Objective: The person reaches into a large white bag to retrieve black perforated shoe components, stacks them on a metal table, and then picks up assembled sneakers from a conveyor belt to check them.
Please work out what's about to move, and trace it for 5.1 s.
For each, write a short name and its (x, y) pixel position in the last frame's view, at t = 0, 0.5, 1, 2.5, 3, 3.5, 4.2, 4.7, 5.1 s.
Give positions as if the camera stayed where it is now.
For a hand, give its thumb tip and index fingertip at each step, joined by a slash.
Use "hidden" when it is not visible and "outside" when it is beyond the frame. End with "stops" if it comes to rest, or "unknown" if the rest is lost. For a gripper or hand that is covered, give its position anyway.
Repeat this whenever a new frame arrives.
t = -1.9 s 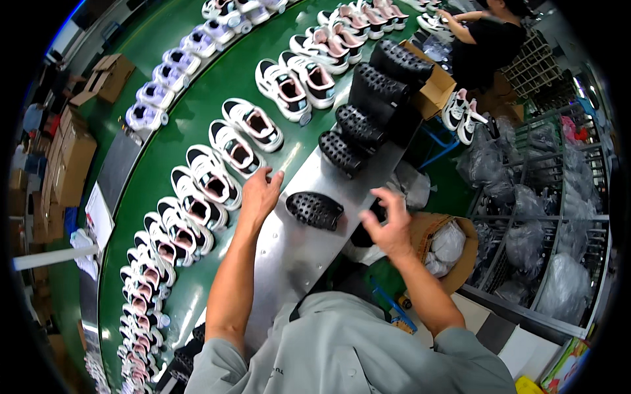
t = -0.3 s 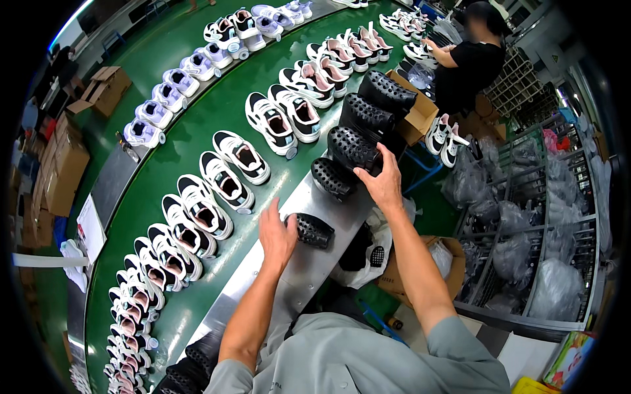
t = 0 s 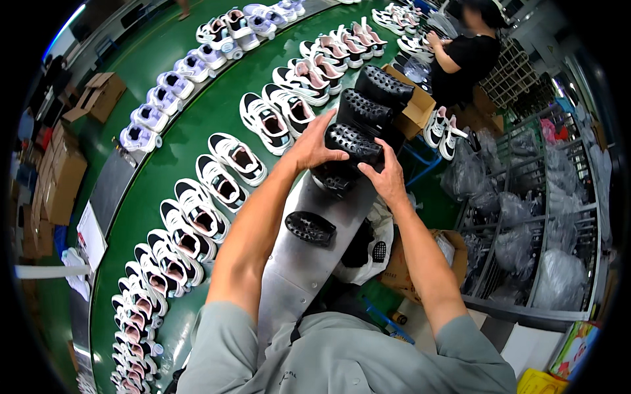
left hand: (339, 153)/(332, 112) (330, 151)/(341, 124) (347, 147)/(351, 125) (346, 131)/(333, 118) (327, 117)/(328, 136) (344, 128)/(338, 116) (327, 118)/(329, 117) (341, 192)/(328, 170) (342, 189)/(336, 166)
right hand: (357, 163)/(374, 137) (352, 172)/(377, 144) (346, 172)/(364, 150) (375, 157)/(386, 143) (375, 156)/(386, 144) (366, 161)/(382, 134) (362, 160)/(376, 131) (386, 161)/(399, 140) (380, 193)/(387, 180)

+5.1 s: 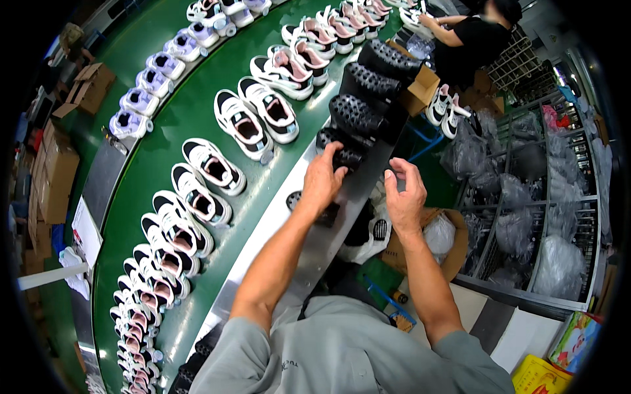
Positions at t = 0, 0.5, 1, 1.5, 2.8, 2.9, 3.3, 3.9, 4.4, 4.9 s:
black perforated shoe insert: (314, 208) (310, 206) (373, 249) hidden hidden hidden hidden hidden hidden hidden
left hand: (345, 171)/(339, 146) (288, 192)/(280, 189) (317, 237)/(310, 221) (320, 244)/(300, 221) (318, 242)/(308, 220) (320, 243)/(309, 221) (327, 233)/(316, 212) (318, 292)/(314, 289) (265, 324)/(249, 341) (251, 314)/(240, 335)
right hand: (387, 177)/(395, 162) (317, 228)/(325, 195) (365, 265)/(377, 252) (366, 234)/(373, 236) (374, 279)/(370, 285) (382, 288)/(377, 294) (413, 267)/(413, 267) (326, 224)/(319, 203) (314, 201)/(316, 184) (319, 198)/(320, 181)

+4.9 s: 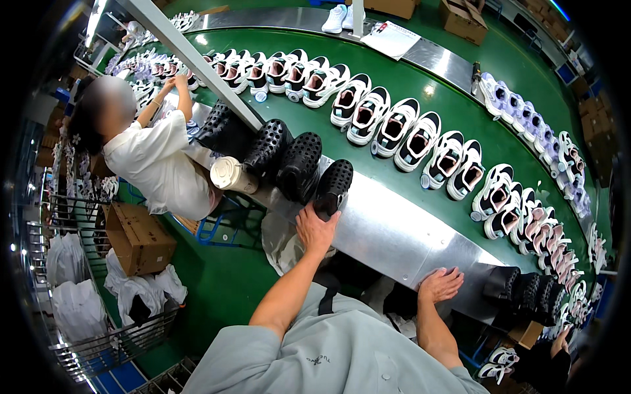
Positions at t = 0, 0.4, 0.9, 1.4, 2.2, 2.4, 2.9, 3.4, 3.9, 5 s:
left hand: (339, 215)/(310, 203) (334, 214)/(310, 208) (296, 291)/(295, 292) (294, 337)/(293, 338) (291, 323)/(292, 325) (279, 306)/(280, 309) (289, 281)/(290, 283) (300, 275)/(300, 276) (294, 284)/(293, 286) (404, 265)/(430, 253)
right hand: (444, 270)/(458, 268) (444, 271)/(458, 269) (446, 273)/(460, 271) (453, 270)/(466, 268) (452, 269)/(469, 262) (419, 278)/(428, 270) (383, 332)/(375, 335) (379, 328)/(376, 331) (418, 313)/(426, 310) (414, 352)/(410, 354)

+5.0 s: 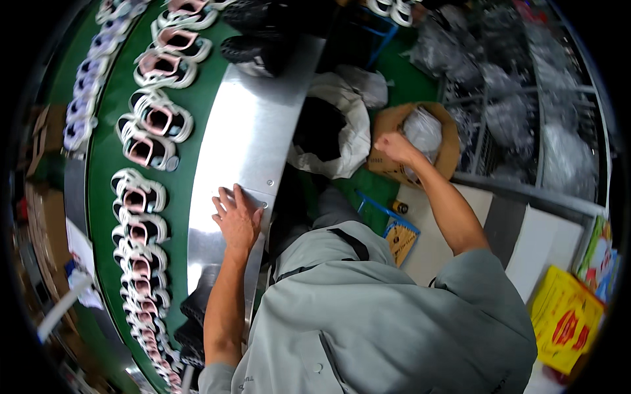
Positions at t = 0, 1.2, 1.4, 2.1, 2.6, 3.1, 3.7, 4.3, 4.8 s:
white and black sneaker: (165, 69) (165, 69) (160, 78) (179, 174) (191, 195) (192, 201) (192, 201) (192, 201) (210, 183)
white and black sneaker: (180, 42) (180, 42) (178, 49) (211, 132) (216, 161) (195, 166) (227, 139) (232, 129) (234, 139)
black perforated shoe insert: hidden hidden hidden hidden (258, 10) (272, 162) (251, 130) hidden hidden
left hand: (258, 212)/(236, 186) (207, 80)/(186, 63) (211, 64)/(192, 61) (251, 174)/(231, 173) (232, 176)/(210, 170) (285, 184)/(260, 147) (237, 138)/(235, 137) (251, 135)/(228, 140) (244, 181)/(223, 187)
right hand: (374, 148)/(378, 149) (259, 142)/(252, 118) (261, 143)/(254, 118) (260, 139)/(251, 116) (270, 23)/outside (293, 165)/(279, 138) (261, 140)/(269, 129) (254, 125)/(258, 114) (253, 128)/(256, 117)

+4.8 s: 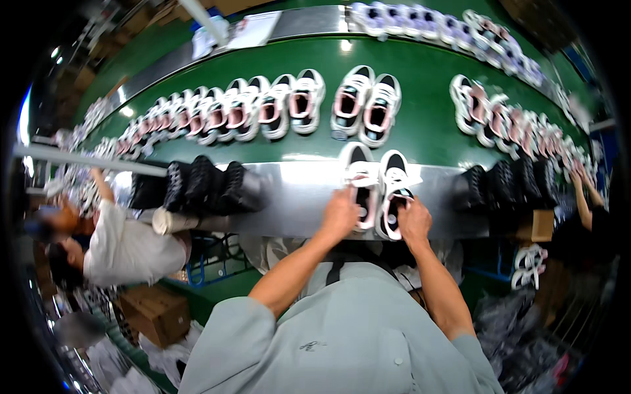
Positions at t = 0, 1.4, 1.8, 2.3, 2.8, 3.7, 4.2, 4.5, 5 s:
white and black sneaker: (358, 184) (375, 177) (375, 177) (375, 189) (372, 184) (372, 180) (371, 183) (371, 188) (369, 203)
white and black sneaker: (394, 193) (429, 178) stops
black perforated shoe insert: hidden (371, 240) (374, 228) (386, 210) hidden hidden hidden hidden hidden
left hand: (357, 209)/(345, 189) (363, 208)/(368, 194) (372, 200)/(371, 195) (379, 191)/(383, 183) (375, 192)/(380, 187) (355, 197)/(353, 182) (367, 209)/(371, 205) (348, 208)/(343, 193) (331, 204)/(340, 176)
right hand: (402, 204)/(411, 203) (389, 227)/(376, 220) (373, 241)/(396, 226) (383, 222)/(398, 222) (373, 205)/(379, 201) (363, 190)/(359, 183) (396, 173)/(387, 184) (385, 183)/(381, 184) (382, 211)/(384, 210)

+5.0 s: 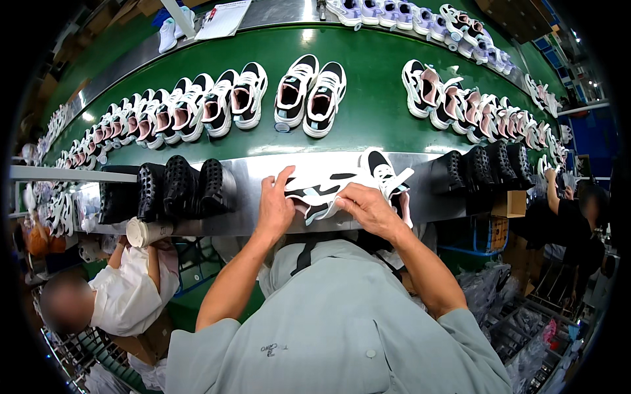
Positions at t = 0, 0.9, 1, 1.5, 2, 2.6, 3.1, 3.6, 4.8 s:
white and black sneaker: (325, 195) (323, 209) (313, 198) (289, 172) (289, 172) (289, 172) (289, 172) (289, 172) (328, 156)
white and black sneaker: (386, 182) (386, 182) (396, 170) (405, 187) (434, 190) (424, 189) (435, 192) (424, 183) (423, 148)
left hand: (285, 199)/(292, 168) (284, 195)/(297, 173) (273, 199)/(279, 180) (358, 195)/(355, 184) (376, 202)/(382, 194) (358, 208)/(348, 200) (358, 194)/(349, 193) (352, 187)/(348, 191) (362, 196)/(355, 186)
right hand: (338, 204)/(341, 202) (337, 197)/(348, 198) (379, 194)/(385, 195) (380, 198)/(389, 182) (371, 206)/(376, 208) (353, 207)/(355, 208) (379, 168)/(381, 176) (364, 190)/(365, 196) (381, 195)/(381, 190)

